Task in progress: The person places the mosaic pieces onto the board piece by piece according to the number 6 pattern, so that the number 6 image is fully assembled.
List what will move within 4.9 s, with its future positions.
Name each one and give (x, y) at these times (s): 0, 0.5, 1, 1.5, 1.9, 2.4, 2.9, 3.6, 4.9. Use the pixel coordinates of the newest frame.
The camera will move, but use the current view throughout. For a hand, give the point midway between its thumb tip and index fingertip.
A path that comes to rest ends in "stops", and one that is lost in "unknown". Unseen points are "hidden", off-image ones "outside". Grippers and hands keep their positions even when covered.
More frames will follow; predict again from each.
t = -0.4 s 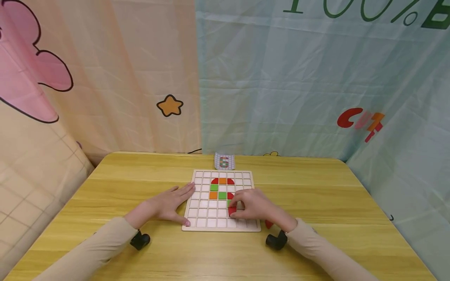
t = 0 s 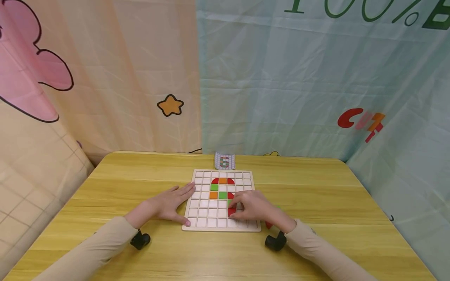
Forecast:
green square mosaic piece: (279, 212) (279, 212) (279, 212) (279, 212) (279, 212) (279, 212) (279, 212) (278, 211) (275, 202)
right hand: (227, 215) (227, 215) (229, 213) (244, 206) (258, 203) (271, 207) (276, 213) (277, 213) (274, 204)

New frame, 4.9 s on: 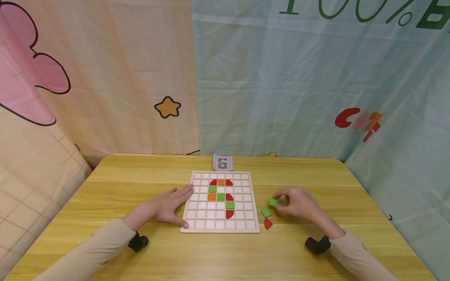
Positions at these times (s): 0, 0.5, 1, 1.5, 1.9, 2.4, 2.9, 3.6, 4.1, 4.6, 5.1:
green square mosaic piece: (273, 202) (265, 203) (252, 203) (238, 206) (229, 208) (224, 211) (221, 213) stops
right hand: (272, 205) (263, 206) (250, 206) (236, 208) (227, 211) (222, 214) (219, 216) (218, 217) (224, 214) (240, 208) (253, 209)

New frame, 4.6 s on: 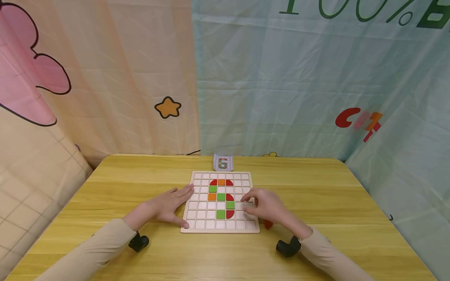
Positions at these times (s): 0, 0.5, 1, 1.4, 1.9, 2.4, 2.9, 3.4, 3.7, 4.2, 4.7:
red quarter-circle mosaic piece: (268, 224) (268, 224) (268, 224) (267, 221) (268, 220) (268, 220) (268, 220) (269, 218) (265, 215) (254, 209) (242, 206)
right hand: (240, 208) (253, 209) (263, 220) (266, 226) (266, 225) (267, 226) (268, 225) (268, 223) (264, 219) (252, 214) (240, 211)

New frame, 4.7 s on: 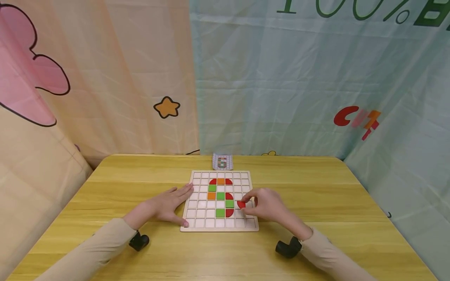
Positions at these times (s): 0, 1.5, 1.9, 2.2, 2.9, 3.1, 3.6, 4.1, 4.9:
red quarter-circle mosaic piece: (241, 205) (212, 212) stops
right hand: (239, 210) (209, 216) (208, 216) (207, 215) (207, 215) (207, 215) (213, 208) (233, 202) (260, 209)

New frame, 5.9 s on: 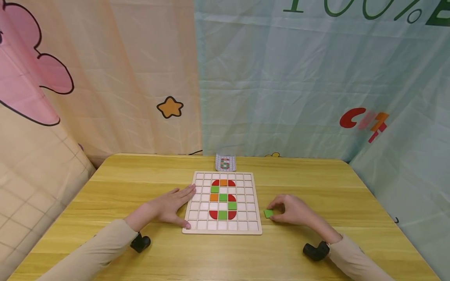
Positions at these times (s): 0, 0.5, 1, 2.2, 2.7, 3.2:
green square mosaic piece: (269, 213) (267, 211) (258, 205) (225, 203) (216, 203) hidden
right hand: (267, 216) (266, 214) (255, 208) (222, 206) (213, 206) unknown

